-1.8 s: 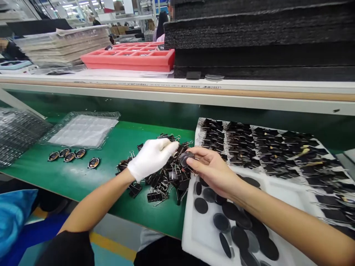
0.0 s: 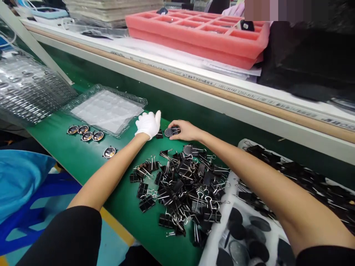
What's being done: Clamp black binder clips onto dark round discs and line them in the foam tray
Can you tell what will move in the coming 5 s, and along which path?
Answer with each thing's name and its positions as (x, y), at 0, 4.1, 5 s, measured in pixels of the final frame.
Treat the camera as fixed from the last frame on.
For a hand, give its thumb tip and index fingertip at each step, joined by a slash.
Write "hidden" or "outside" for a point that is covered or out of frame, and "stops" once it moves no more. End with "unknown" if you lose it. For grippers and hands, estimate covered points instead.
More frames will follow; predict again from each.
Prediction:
round black and gold watch case: (110, 152) (109, 155) (234, 238)
left hand: (159, 112)/(153, 117) (117, 159)/(112, 148) (227, 224)/(220, 205)

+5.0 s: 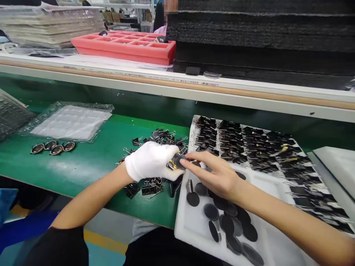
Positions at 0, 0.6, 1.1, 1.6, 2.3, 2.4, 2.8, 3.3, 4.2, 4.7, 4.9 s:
round black and gold watch case: (175, 163) (185, 155) (167, 152) (168, 147) (168, 138) (170, 136) (174, 137) (167, 136) (165, 135) (171, 133) (193, 126)
dark round disc: (179, 160) (186, 154) (167, 150) (169, 146) (168, 135) (170, 134) (174, 134) (167, 134) (165, 133) (172, 131) (193, 124)
black binder clip: hidden hidden (158, 133) (164, 136) (165, 126) (168, 125) (160, 128) (158, 130) (157, 129) (162, 129) (182, 128)
left hand: (178, 164)/(174, 156) (143, 138)/(144, 133) (156, 132)/(151, 117) (158, 140)/(165, 129) (156, 104)/(160, 120) (160, 102)/(163, 118) (151, 93)/(153, 118) (146, 98)/(151, 122) (146, 101)/(151, 122) (142, 99)/(154, 117) (124, 103)/(131, 112)
right hand: (197, 166)/(180, 162) (182, 156)/(181, 149) (165, 152)/(164, 145) (167, 148)/(165, 141) (165, 140)/(163, 135) (165, 139)/(165, 134) (170, 138)/(175, 134) (160, 135)/(167, 134) (160, 136)/(165, 134) (165, 135)/(170, 132) (185, 126)/(188, 124)

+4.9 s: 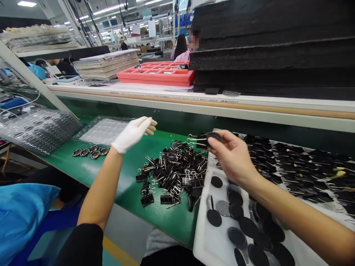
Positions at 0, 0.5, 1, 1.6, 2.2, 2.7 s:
round black and gold watch case: (214, 140) (215, 156) (188, 177) (200, 161) (192, 156) hidden
dark round disc: (214, 137) (216, 154) (189, 175) (200, 160) (192, 155) (197, 156)
black binder clip: (203, 141) (213, 161) hidden hidden hidden hidden
black binder clip: hidden hidden (167, 155) (199, 149) (188, 147) (192, 150)
left hand: (153, 118)/(157, 125) (140, 176)/(137, 170) (158, 149)/(155, 157) (201, 130)/(190, 144) (192, 124)/(177, 139) (195, 126)/(183, 139)
right hand: (206, 140)/(209, 138) (208, 152)/(208, 154) (185, 177)/(182, 176) (192, 162)/(188, 155) (187, 157)/(189, 163) (186, 159)/(192, 158)

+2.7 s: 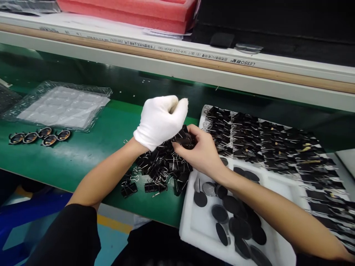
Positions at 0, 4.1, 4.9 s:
handful of dark round discs: hidden (235, 195) (261, 184)
left hand: (189, 99)/(172, 119) (24, 133)/(35, 128) (160, 107)/(169, 111)
right hand: (174, 144)/(182, 143) (222, 195)/(223, 171) (249, 177)/(251, 172)

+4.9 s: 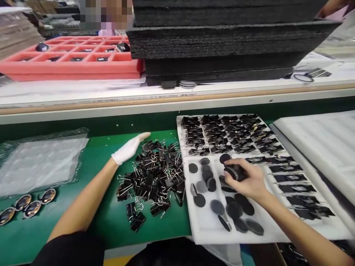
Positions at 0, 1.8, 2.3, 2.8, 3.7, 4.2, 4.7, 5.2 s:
handful of dark round discs: (235, 172) (120, 176) (120, 176) (120, 176) hidden hidden hidden hidden
handful of dark round discs: hidden (205, 180) (131, 156) (119, 167) stops
right hand: (227, 169)/(226, 165) (203, 184)/(204, 178) (138, 165)/(136, 164) (162, 176)/(153, 164) (213, 199)/(209, 194) (118, 181)/(119, 175) (131, 172)/(119, 165) (223, 233)/(209, 208)

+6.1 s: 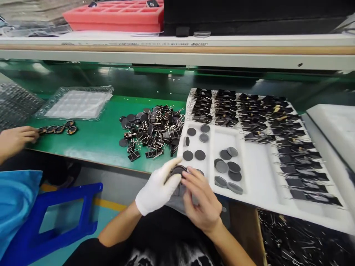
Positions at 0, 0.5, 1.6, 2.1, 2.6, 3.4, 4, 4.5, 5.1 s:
round black and gold watch case: (177, 173) (186, 185) (188, 178) (187, 176) (196, 172) (193, 170) (185, 165) (167, 165) (172, 160)
dark round disc: (179, 171) (187, 184) (188, 176) (187, 175) (197, 170) (193, 168) (184, 164) (167, 165) (172, 159)
black binder clip: hidden hidden (153, 156) (180, 165) (180, 166) (185, 173) (175, 165) (158, 166) (163, 161)
left hand: (178, 175)/(180, 158) (145, 156)/(140, 143) (147, 153)/(143, 160) (174, 172)/(171, 164) (173, 174)/(164, 175) (177, 181)/(167, 180) (169, 159)/(175, 164) (151, 163)/(158, 166) (157, 157)/(163, 161)
right hand: (185, 190)/(183, 179) (188, 182)/(188, 175) (189, 177)/(200, 160) (183, 179)/(183, 172) (196, 173)/(196, 167) (192, 171)/(191, 163) (201, 159)/(196, 142) (177, 135)/(174, 126) (190, 145)/(190, 137)

